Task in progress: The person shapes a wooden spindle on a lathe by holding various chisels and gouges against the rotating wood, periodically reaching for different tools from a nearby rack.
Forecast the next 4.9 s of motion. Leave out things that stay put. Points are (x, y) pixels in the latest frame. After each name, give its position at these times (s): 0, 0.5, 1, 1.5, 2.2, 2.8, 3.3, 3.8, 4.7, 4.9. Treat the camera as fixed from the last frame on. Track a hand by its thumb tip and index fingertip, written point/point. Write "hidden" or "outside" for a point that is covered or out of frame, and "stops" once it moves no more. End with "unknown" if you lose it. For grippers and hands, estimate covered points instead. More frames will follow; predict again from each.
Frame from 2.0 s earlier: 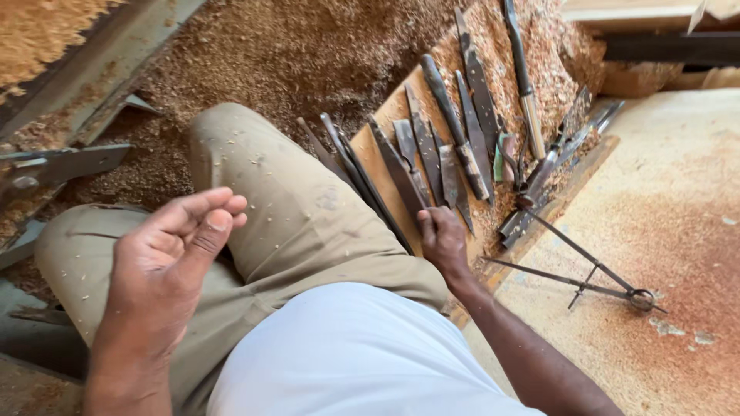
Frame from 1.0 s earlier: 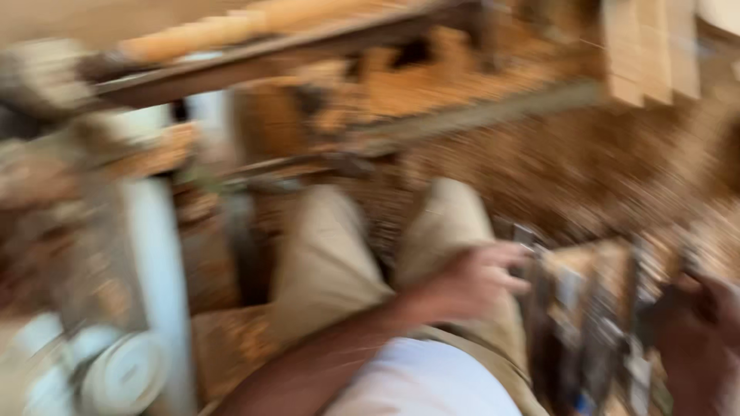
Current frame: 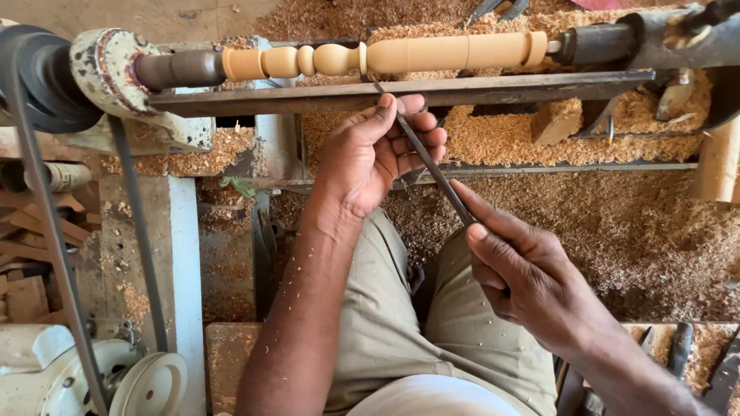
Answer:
wide flat tapered steel chisel: (445, 188) (448, 168) (452, 170) (454, 166) (452, 162) (469, 132) (473, 122) (478, 121) (454, 210) (491, 249)
left hand: (385, 98)/(420, 104) (379, 88)/(408, 112) (384, 90)/(418, 107) (384, 84)/(413, 108) (381, 81)/(409, 105) (383, 79)/(410, 96) (381, 78)/(405, 96) (385, 73)/(404, 93) (386, 80)/(380, 100) (373, 9)/(374, 25)
right hand: (478, 236)/(452, 189) (490, 218)/(467, 187) (494, 231)/(481, 201) (490, 213)/(470, 184) (485, 202)/(464, 170) (519, 185)/(490, 126) (511, 165)/(494, 116) (502, 161)/(498, 116) (467, 268)/(484, 225) (487, 295)/(508, 262)

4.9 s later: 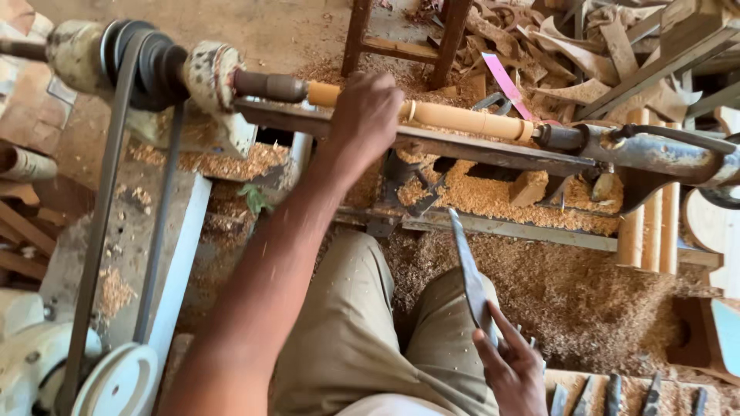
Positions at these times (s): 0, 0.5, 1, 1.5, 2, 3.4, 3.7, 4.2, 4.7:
wide flat tapered steel chisel: (475, 291) (485, 340) (479, 390) (458, 382) (459, 374) outside outside outside outside
left hand: (389, 96)/(388, 107) (385, 71)/(378, 74) (419, 92)/(403, 86) (449, 75)/(408, 85) (439, 98)/(408, 83) (438, 393)/(442, 378) (501, 402)/(511, 395) (486, 382)/(489, 393) (473, 372)/(480, 382)
right hand: (476, 333)/(489, 305) (471, 390)/(491, 365) outside/(480, 401) outside/(461, 394) (442, 408)/(466, 384) outside outside outside outside

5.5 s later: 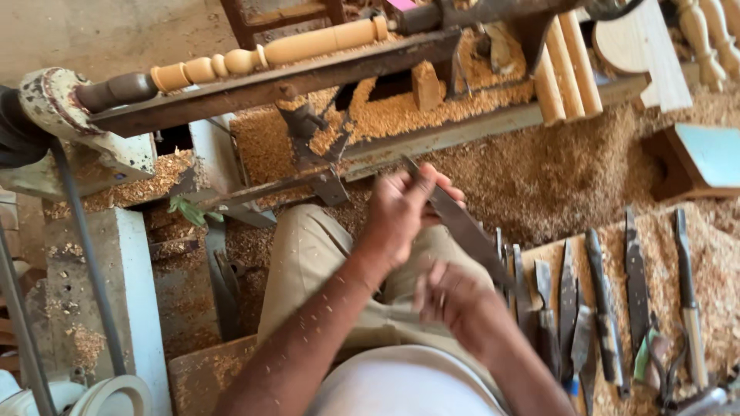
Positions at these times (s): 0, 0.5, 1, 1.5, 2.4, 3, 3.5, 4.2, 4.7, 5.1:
wide flat tapered steel chisel: (460, 225) (393, 139) (383, 130) (359, 133) (393, 115) (386, 122) (357, 143) (398, 143) (372, 132) (400, 114)
left hand: (430, 167)/(445, 186) (364, 65)/(380, 82) (338, 55)/(363, 64) (345, 54)/(362, 69) (337, 55)/(360, 61) (339, 53)/(362, 61) (375, 73)/(387, 94) (359, 77)/(385, 90) (365, 56)/(378, 71) (359, 54)/(375, 61)
right hand: (439, 275)/(426, 270) (397, 155)/(403, 113) (379, 131)/(378, 98) (354, 142)/(368, 108) (395, 115)/(388, 91) (385, 122)/(384, 95) (364, 148)/(359, 127) (398, 145)/(397, 119) (366, 136)/(380, 104) (407, 117)/(405, 91)

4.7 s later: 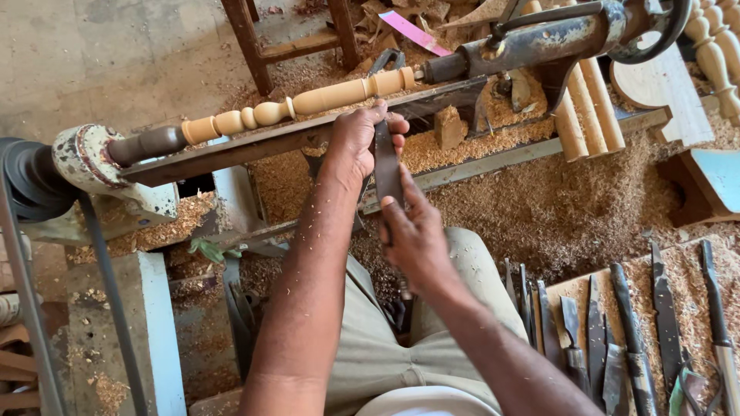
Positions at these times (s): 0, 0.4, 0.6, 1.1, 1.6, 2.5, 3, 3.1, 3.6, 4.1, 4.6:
wide flat tapered steel chisel: (388, 185) (418, 167) (422, 161) (425, 160) (418, 167) (411, 176) (421, 165) (420, 167) (386, 190) (382, 192) (396, 183)
left hand: (381, 101)/(394, 116) (375, 100)/(391, 106) (373, 101)/(387, 103) (369, 101)/(385, 104) (370, 101)/(387, 107) (374, 103)/(392, 110) (371, 102)/(388, 105) (372, 102)/(388, 105) (377, 108)/(395, 120) (366, 109)/(381, 117) (361, 105)/(379, 112)
right hand: (385, 201)/(398, 162) (428, 183)/(424, 148) (433, 175)/(424, 141) (435, 172)/(424, 140) (426, 176)/(419, 145) (416, 189)/(415, 154) (430, 175)/(419, 143) (428, 177)/(419, 145) (384, 207)/(399, 166) (376, 210)/(390, 171) (398, 201)/(402, 162)

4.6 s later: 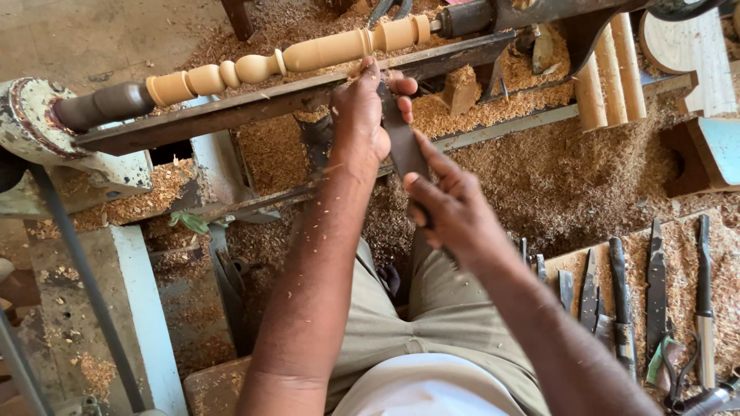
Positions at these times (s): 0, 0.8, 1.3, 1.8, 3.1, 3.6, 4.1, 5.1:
wide flat tapered steel chisel: (406, 156) (384, 163) (379, 165) (383, 163) (380, 162) (376, 158) (420, 140) (388, 153)
right hand: (409, 180)/(416, 133) (377, 186)/(394, 139) (369, 188)/(392, 142) (373, 185)/(394, 136) (370, 185)/(391, 135) (366, 179)/(385, 131) (423, 158)/(419, 117) (381, 174)/(393, 127)

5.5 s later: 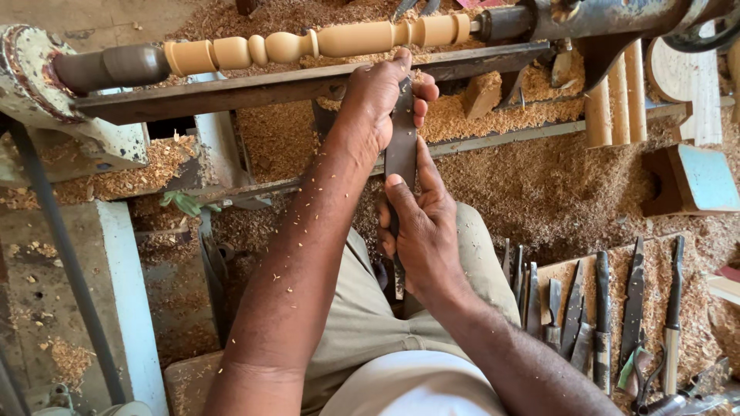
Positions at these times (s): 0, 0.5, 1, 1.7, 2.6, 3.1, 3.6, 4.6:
wide flat tapered steel chisel: (400, 157) (408, 157) (457, 143) (458, 143) (426, 162) (440, 156) (455, 151) (425, 158)
left hand: (404, 49)/(420, 69) (394, 48)/(416, 68) (402, 51)/(425, 63) (408, 58)/(428, 69) (421, 64)/(434, 81) (415, 59)/(434, 78) (414, 61)/(434, 76) (413, 62)/(431, 81)
right hand: (392, 179)/(415, 134) (403, 178)/(418, 131) (467, 162)/(460, 117) (476, 160)/(466, 117) (431, 184)/(445, 139) (452, 180)/(455, 135) (472, 173)/(463, 128) (435, 184)/(446, 138)

